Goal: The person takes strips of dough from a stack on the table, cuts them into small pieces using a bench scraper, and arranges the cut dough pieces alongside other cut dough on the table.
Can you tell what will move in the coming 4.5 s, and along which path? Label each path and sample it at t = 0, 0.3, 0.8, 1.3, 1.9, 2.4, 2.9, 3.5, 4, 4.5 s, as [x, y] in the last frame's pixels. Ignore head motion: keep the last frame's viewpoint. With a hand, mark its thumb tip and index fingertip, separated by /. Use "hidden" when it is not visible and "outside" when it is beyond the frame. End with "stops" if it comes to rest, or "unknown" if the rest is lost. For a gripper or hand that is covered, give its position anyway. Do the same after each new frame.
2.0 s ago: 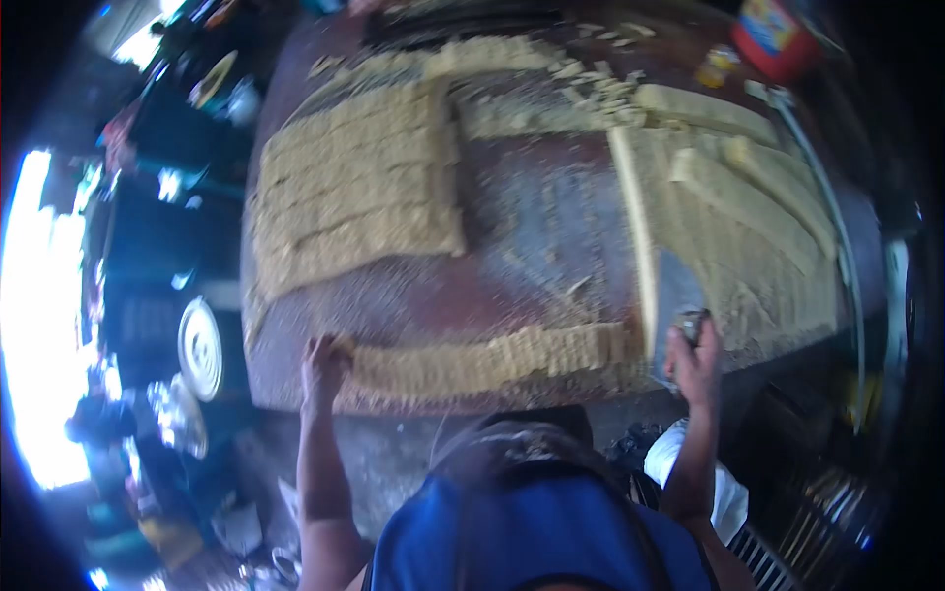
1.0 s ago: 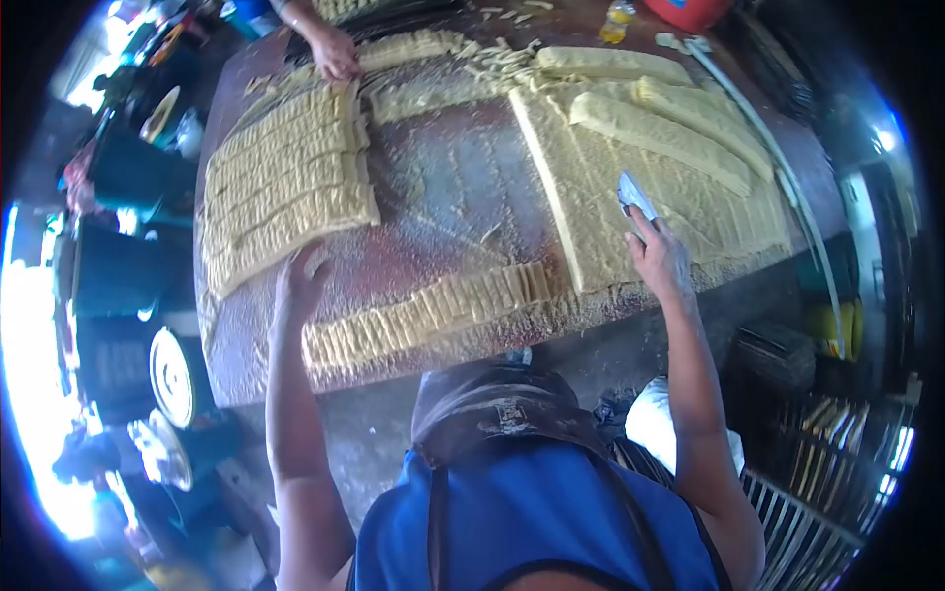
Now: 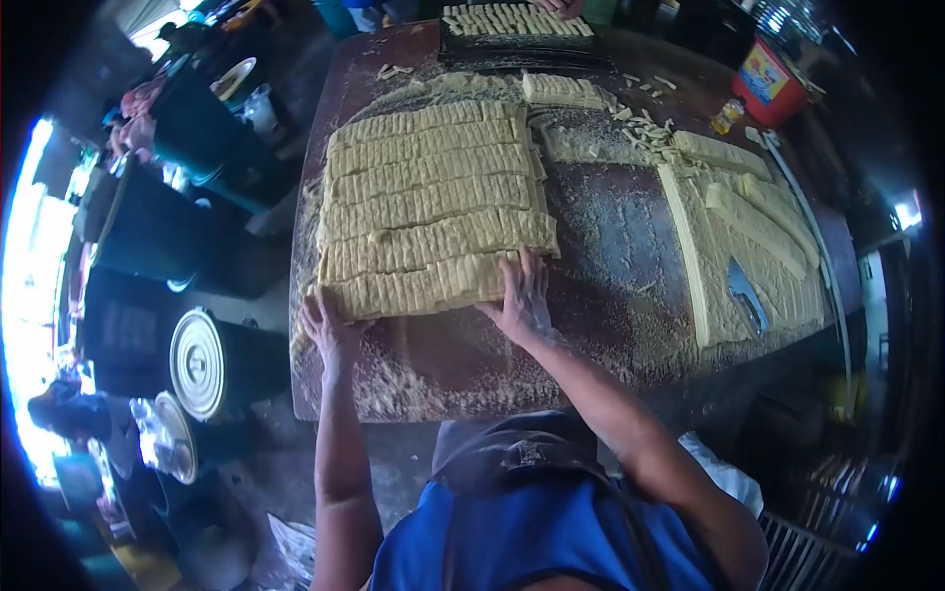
metal bench scraper: [746, 294] [746, 294] [746, 294] [752, 284] [749, 289] [749, 289] [749, 289] [749, 289] [749, 289] [748, 275]
long dough strip: [692, 251] [692, 251] [692, 251] [692, 251] [692, 260] [695, 255] [669, 295] [627, 344] [622, 346] [638, 346]
left hand: [370, 322]/[318, 288] [365, 333]/[319, 300] [527, 335]/[525, 305] [656, 305]/[654, 265] [677, 187]/[667, 189] [688, 192]/[677, 192] [605, 272]/[590, 262] [545, 341]/[520, 316] [677, 365]/[679, 319] [688, 358]/[700, 311]
right hand: [479, 308]/[504, 257] [518, 343]/[542, 286] [699, 320]/[714, 292] [744, 312]/[750, 291] [715, 341]/[712, 341] [710, 318]/[712, 316] [735, 307]/[719, 296] [695, 332]/[692, 317] [694, 329]/[693, 324] [748, 300]/[756, 279]

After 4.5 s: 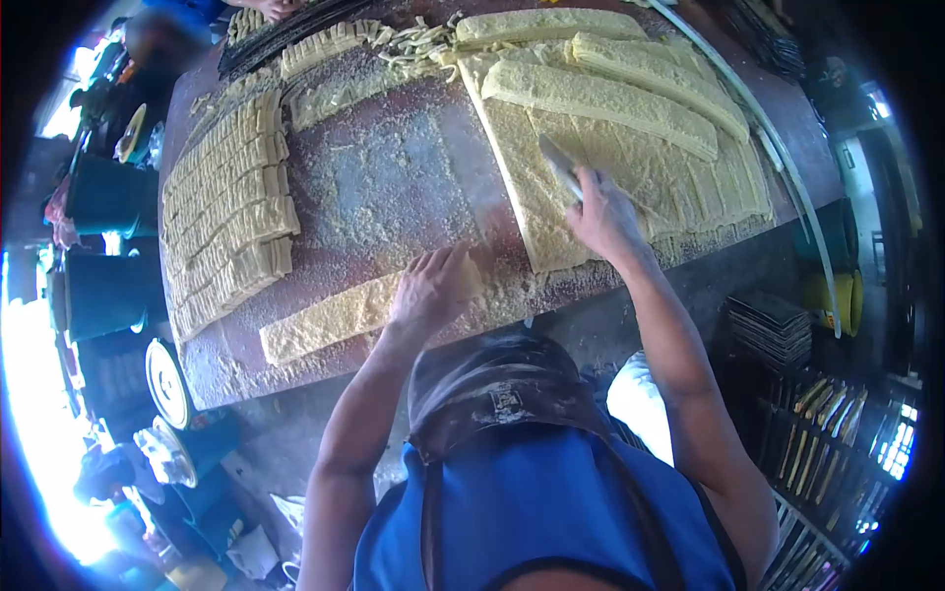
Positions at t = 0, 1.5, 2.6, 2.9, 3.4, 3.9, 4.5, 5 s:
metal bench scraper: [567, 170] [558, 232] [459, 293] [451, 278] [445, 288] [433, 288] [426, 294] [427, 272]
long dough strip: [372, 307] [385, 301] [359, 305] [359, 304] [357, 306] [351, 306] stops
left hand: [469, 306]/[466, 243] [491, 256]/[478, 246] [440, 277]/[444, 263] [438, 275]/[439, 271] [430, 278]/[435, 269] [418, 282]/[423, 267] [407, 279]/[410, 269] [406, 282]/[407, 275]
right hand: [568, 208]/[578, 173] [561, 261]/[578, 243] [456, 322]/[477, 302] [450, 301]/[466, 285] [444, 314]/[462, 302] [430, 314]/[449, 297] [422, 323]/[441, 303] [422, 299]/[437, 285]

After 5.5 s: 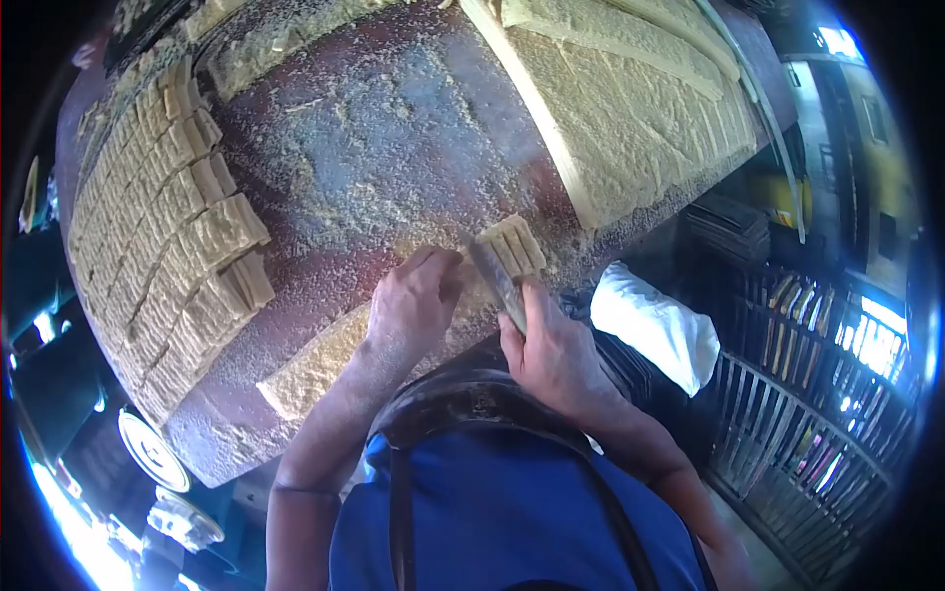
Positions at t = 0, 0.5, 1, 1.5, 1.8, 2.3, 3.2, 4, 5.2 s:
metal bench scraper: [495, 276] [469, 266] [450, 264] [435, 273] [445, 309] [431, 306] [409, 295] [400, 336] [379, 358]
left hand: [456, 281]/[456, 259] [448, 290]/[452, 272] [435, 291]/[437, 274] [423, 302]/[428, 283] [409, 306]/[413, 286] [404, 316]/[404, 293] [390, 322]/[391, 304] [372, 333]/[371, 311] [353, 350]/[347, 322]
right hand: [506, 322]/[522, 284] [477, 304]/[493, 287] [455, 302]/[469, 284] [452, 321]/[466, 301] [455, 351]/[474, 327] [445, 353]/[461, 330] [418, 330]/[429, 305] [413, 382]/[428, 350] [389, 403]/[407, 381]

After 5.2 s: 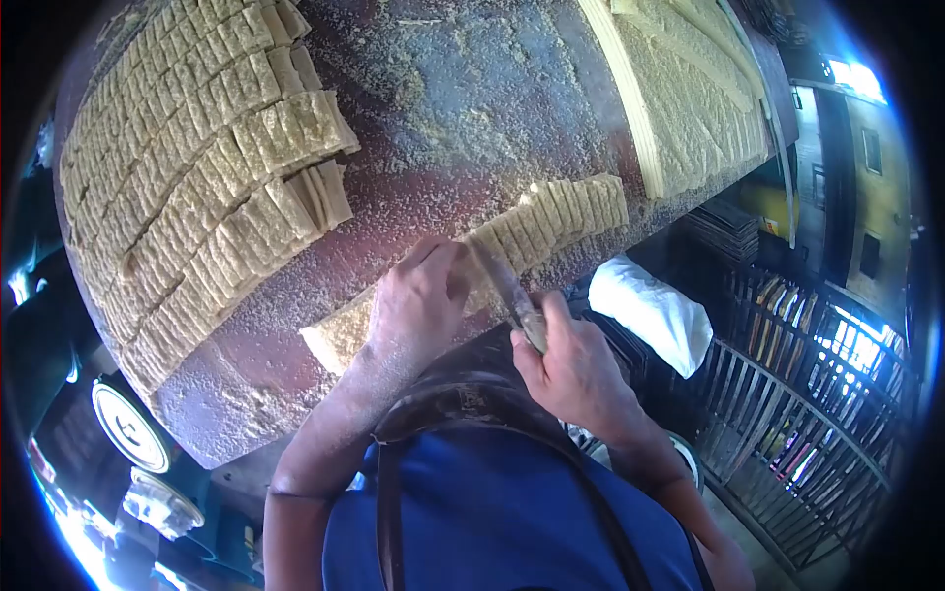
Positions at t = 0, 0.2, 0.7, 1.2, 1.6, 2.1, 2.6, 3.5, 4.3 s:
metal bench scraper: [505, 287] [494, 284] [477, 260] [487, 305] [479, 283] [455, 271] [431, 266] [434, 336] [397, 284]
long dough strip: [462, 267] [461, 265] [457, 267] [466, 268] [463, 271] [453, 269] [451, 267] [444, 280] [433, 283]
left hand: [458, 282]/[458, 248] [460, 282]/[459, 250] [447, 292]/[455, 264] [446, 292]/[449, 264] [433, 299]/[437, 267] [425, 297]/[432, 274] [412, 307]/[418, 283] [395, 319]/[395, 290] [378, 328]/[381, 301]
right hand: [517, 337]/[536, 313] [505, 335]/[525, 311] [477, 299]/[496, 258] [492, 347]/[509, 325] [485, 332]/[506, 311] [461, 317]/[481, 298] [437, 308]/[454, 290] [438, 379]/[461, 356] [401, 328]/[421, 306]

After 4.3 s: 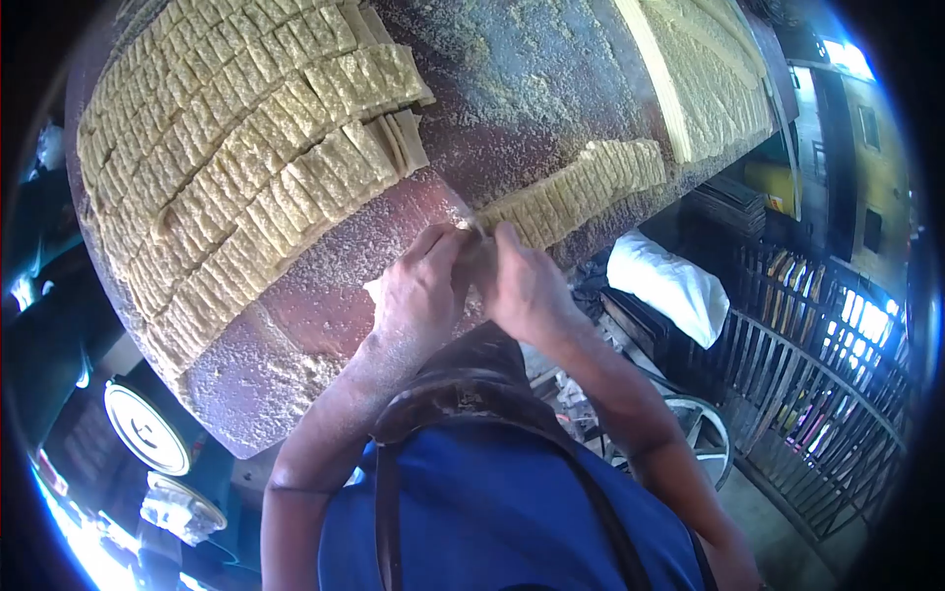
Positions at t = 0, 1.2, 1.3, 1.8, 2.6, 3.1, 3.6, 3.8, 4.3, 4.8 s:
metal bench scraper: [475, 229] [448, 243] [449, 238] [460, 296] [453, 312] [432, 270] [437, 331] [398, 266] [422, 293] [393, 279]
left hand: [462, 270]/[467, 241] [436, 286]/[438, 260] [433, 287]/[435, 258] [425, 294]/[424, 265] [408, 300]/[412, 270] [407, 301]/[410, 274] [401, 304]/[400, 276] [395, 304]/[395, 278] [391, 309]/[389, 283] [383, 302]/[385, 279]
right hand: [481, 272]/[499, 250] [455, 302]/[471, 271] [453, 286]/[471, 258] [467, 344]/[494, 318] [451, 353]/[472, 322] [429, 318]/[448, 276] [440, 376]/[458, 343] [407, 320]/[423, 298] [422, 342]/[446, 323] [393, 318]/[412, 296]

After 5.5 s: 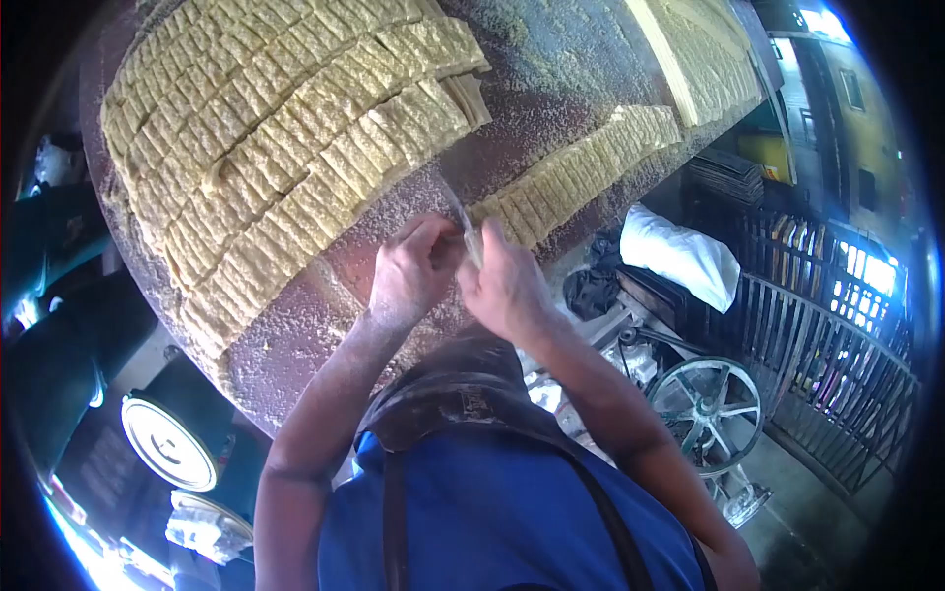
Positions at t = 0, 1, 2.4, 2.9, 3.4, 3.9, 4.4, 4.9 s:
metal bench scraper: [462, 223] [577, 246] [685, 222] [718, 82] [724, 61] [721, 77] stops
long dough strip: [567, 179] [560, 162] [560, 162] [560, 162] [560, 162] [560, 162] [544, 168] [350, 255]
small dough scrap: hidden [416, 283] [384, 254] [480, 96] hidden hidden hidden hidden
left hand: [450, 247]/[451, 235] [395, 266]/[397, 253] [393, 263]/[363, 245] [504, 89]/[482, 89] outside [494, 160]/[476, 142] [534, 242]/[497, 203] [319, 353]/[259, 350]
right hand: [467, 262]/[485, 242] [577, 278]/[584, 268] [686, 249]/[687, 236] [728, 105]/[724, 95] [725, 84]/[725, 62] [686, 137]/[688, 113] [637, 164]/[655, 108] [480, 222]/[493, 149]

